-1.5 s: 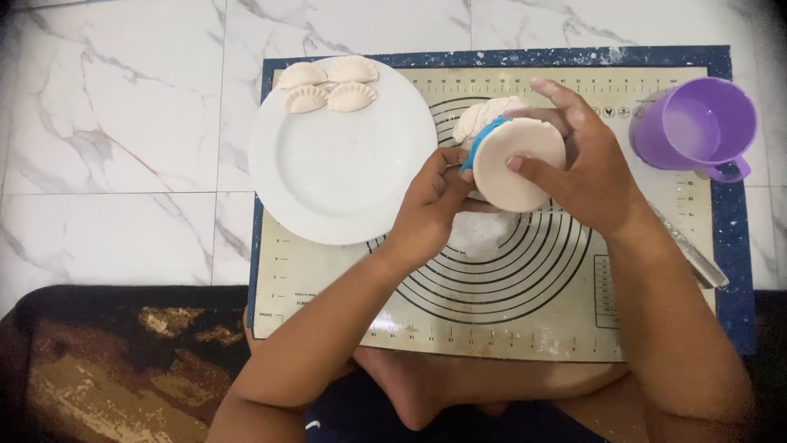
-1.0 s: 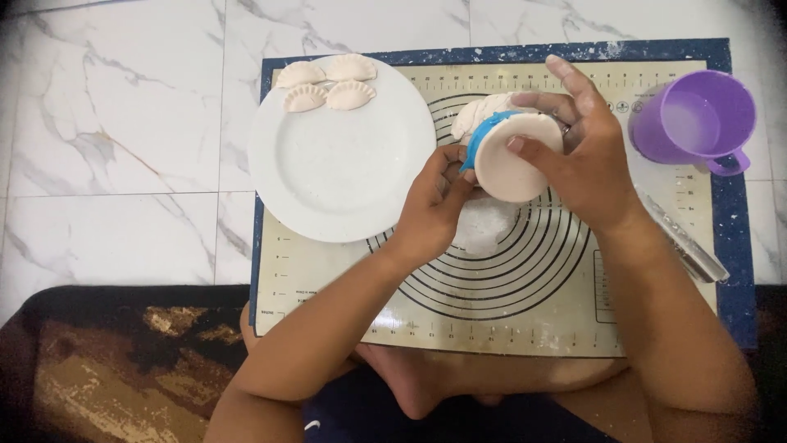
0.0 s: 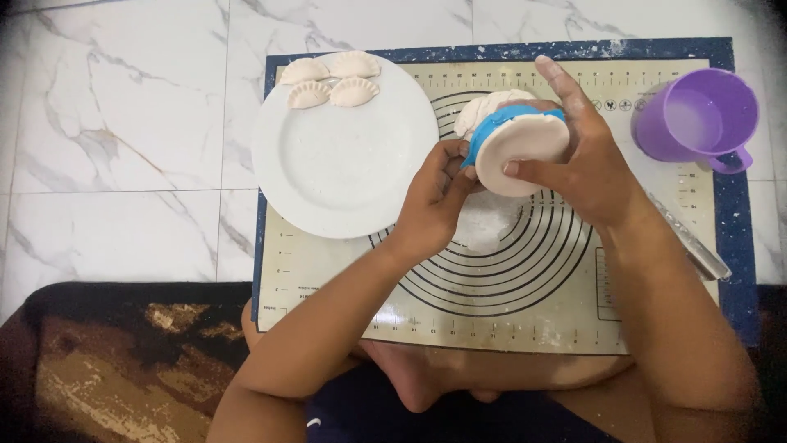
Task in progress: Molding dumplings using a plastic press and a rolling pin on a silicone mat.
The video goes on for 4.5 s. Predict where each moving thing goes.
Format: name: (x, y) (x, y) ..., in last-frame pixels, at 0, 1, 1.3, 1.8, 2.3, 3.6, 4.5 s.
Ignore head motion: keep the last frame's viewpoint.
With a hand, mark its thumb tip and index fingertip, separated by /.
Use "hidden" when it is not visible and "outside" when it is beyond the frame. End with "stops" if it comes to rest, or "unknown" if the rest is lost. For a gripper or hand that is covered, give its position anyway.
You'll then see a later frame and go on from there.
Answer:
blue plastic dumpling press: (491, 124) (488, 129) (485, 135) (487, 130) (480, 149) (473, 174) (476, 177)
white dumpling dough wrapper: (520, 154) (526, 141) (517, 143) (500, 145) (497, 147) (464, 179) (465, 179)
left hand: (472, 171)/(478, 153) (455, 159)/(467, 141) (470, 168)/(472, 148) (465, 162)/(464, 149) (479, 169)/(450, 125) (489, 185)/(475, 151) (491, 196)/(483, 153)
right hand: (511, 175)/(543, 64) (538, 141)/(532, 107) (518, 152)/(525, 115) (474, 188)/(511, 117) (495, 185)/(497, 125) (512, 174)/(500, 148) (510, 166)/(503, 160)

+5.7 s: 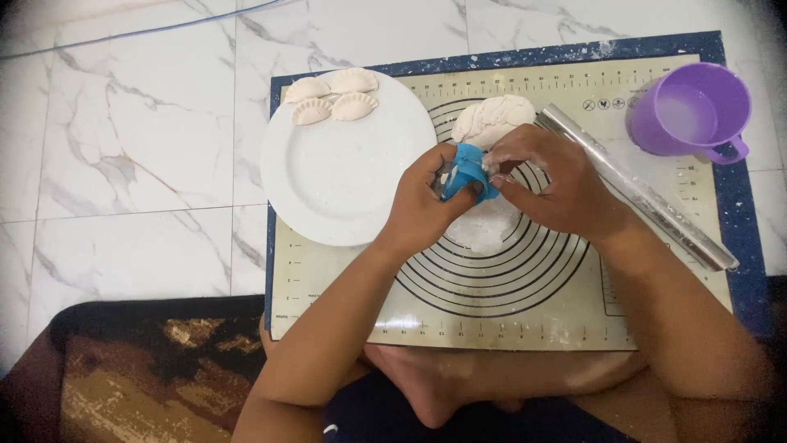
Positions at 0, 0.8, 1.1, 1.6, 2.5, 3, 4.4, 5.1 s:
blue plastic dumpling press: (467, 172) (417, 140) (420, 143) (426, 145) (477, 150) (462, 152) (481, 227) (471, 269)
white dumpling dough wrapper: (453, 176) (413, 126) (414, 130) (422, 133) (481, 149) (488, 160) (413, 145) (466, 179)
strip of excess dough: hidden (476, 184) (476, 195) (471, 188) (489, 201) stops
left hand: (478, 190)/(471, 164) (429, 143)/(415, 129) (434, 143)/(419, 128) (437, 151)/(423, 135) (487, 189)/(462, 174) (423, 153)/(429, 150) (436, 152)/(410, 134) (482, 184)/(475, 156)
right hand: (496, 177)/(493, 162) (510, 145)/(509, 127) (514, 184)/(503, 167) (482, 209)/(498, 174) (494, 177)/(498, 145) (515, 165)/(508, 141) (512, 199)/(487, 194) (491, 180)/(493, 166)

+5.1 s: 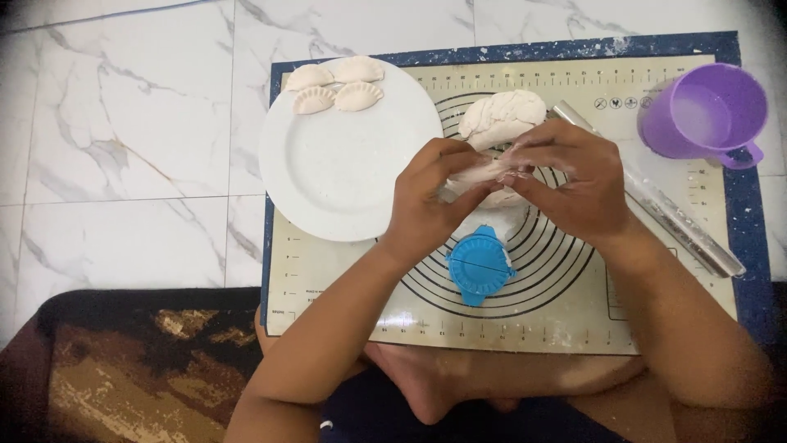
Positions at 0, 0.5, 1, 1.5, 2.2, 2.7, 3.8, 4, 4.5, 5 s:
white dumpling dough wrapper: (478, 174) (480, 176) (478, 176) (476, 176) (482, 169) (487, 168) (496, 161) stops
left hand: (494, 180)/(489, 150) (496, 181)/(489, 154) (494, 186)/(486, 154) (494, 185)/(487, 156) (494, 180)/(483, 155) (492, 180)/(480, 155) (483, 174)/(480, 149) (480, 169)/(478, 153) (472, 157)/(475, 151) (473, 159)/(472, 152)
right hand: (503, 176)/(507, 161) (501, 175)/(504, 164) (508, 171)/(510, 166) (503, 175)/(506, 164) (513, 168)/(513, 154) (544, 146)/(521, 135) (511, 159)/(513, 149) stops

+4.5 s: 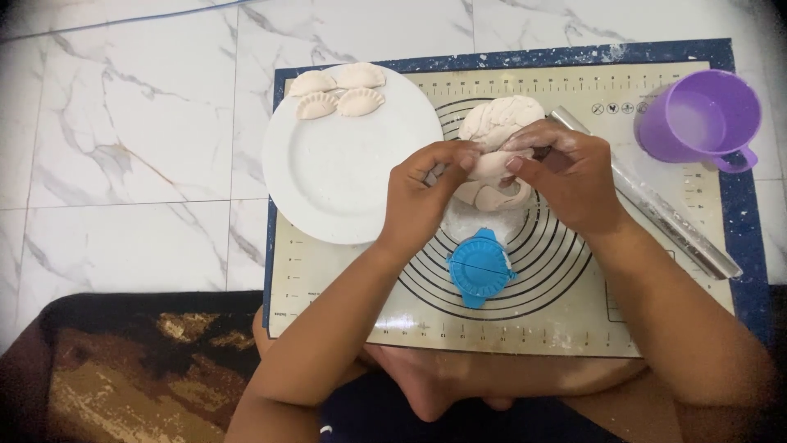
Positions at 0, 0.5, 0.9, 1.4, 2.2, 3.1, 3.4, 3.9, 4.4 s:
left hand: (471, 159)/(474, 153) (471, 160)/(471, 154) (475, 165)/(475, 158) (476, 167)/(474, 161) (479, 170)/(482, 160) (491, 178)/(477, 146) (496, 183)/(488, 153) (493, 188)/(490, 159) (492, 187)/(490, 160)
right hand: (507, 160)/(511, 152) (506, 156)/(511, 150) (506, 157)/(509, 152) (505, 163)/(506, 155) (506, 157)/(504, 149) (496, 168)/(504, 134) (498, 169)/(502, 144) (509, 158)/(504, 160) (509, 159)/(506, 161)

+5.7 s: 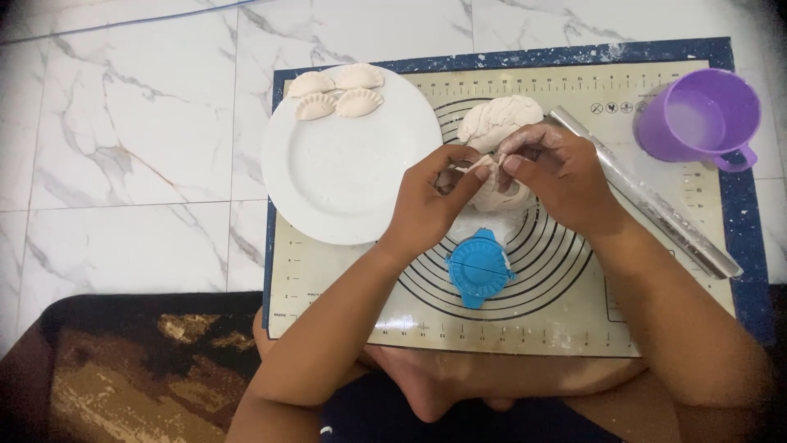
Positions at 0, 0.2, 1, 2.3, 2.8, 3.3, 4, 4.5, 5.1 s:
white dumpling dough wrapper: (484, 169) (484, 169) (481, 167) (476, 166) (478, 167) (481, 170) (477, 170) (469, 161) (469, 165)
left hand: (483, 173)/(481, 158) (484, 173)/(483, 159) (477, 168)/(475, 157) (485, 174)/(471, 156) (486, 175)/(472, 157) (485, 177)/(471, 159) (480, 169)/(463, 154) (473, 157)/(455, 144) (476, 159)/(457, 148)
right hand: (510, 160)/(504, 154) (507, 168)/(504, 158) (506, 163)/(506, 150) (504, 167)/(506, 153) (502, 172)/(503, 157) (508, 171)/(513, 146) (502, 172)/(501, 162) (500, 164)/(498, 155) (494, 178)/(492, 164)

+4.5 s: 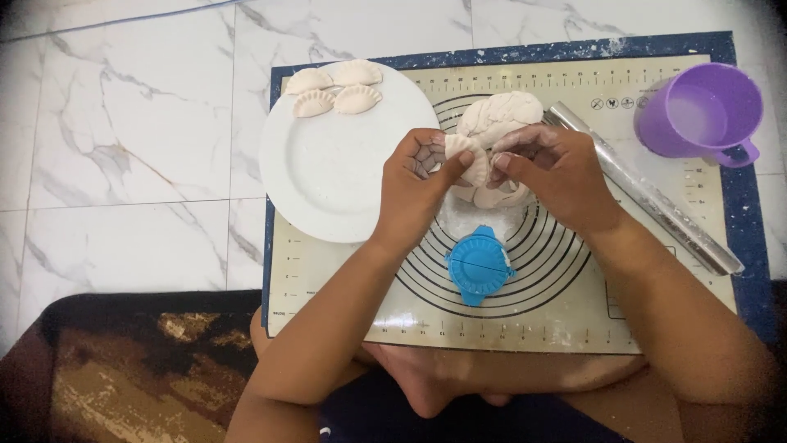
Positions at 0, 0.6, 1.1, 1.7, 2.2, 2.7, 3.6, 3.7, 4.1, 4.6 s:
left hand: (473, 154)/(454, 141) (476, 156)/(456, 145) (473, 154)/(455, 144) (465, 152)/(446, 143) (454, 145)/(437, 139) (470, 153)/(453, 144) (482, 169)/(459, 140) (480, 167)/(460, 139) (485, 171)/(463, 142) (488, 176)/(468, 147)
right hand: (501, 161)/(498, 152) (495, 176)/(492, 161) (494, 180)/(494, 161) (495, 166)/(495, 154) (494, 173)/(490, 159) (497, 173)/(492, 167) (500, 169)/(500, 172) (502, 166)/(500, 166) (502, 169)/(498, 167) (502, 175)/(499, 174)

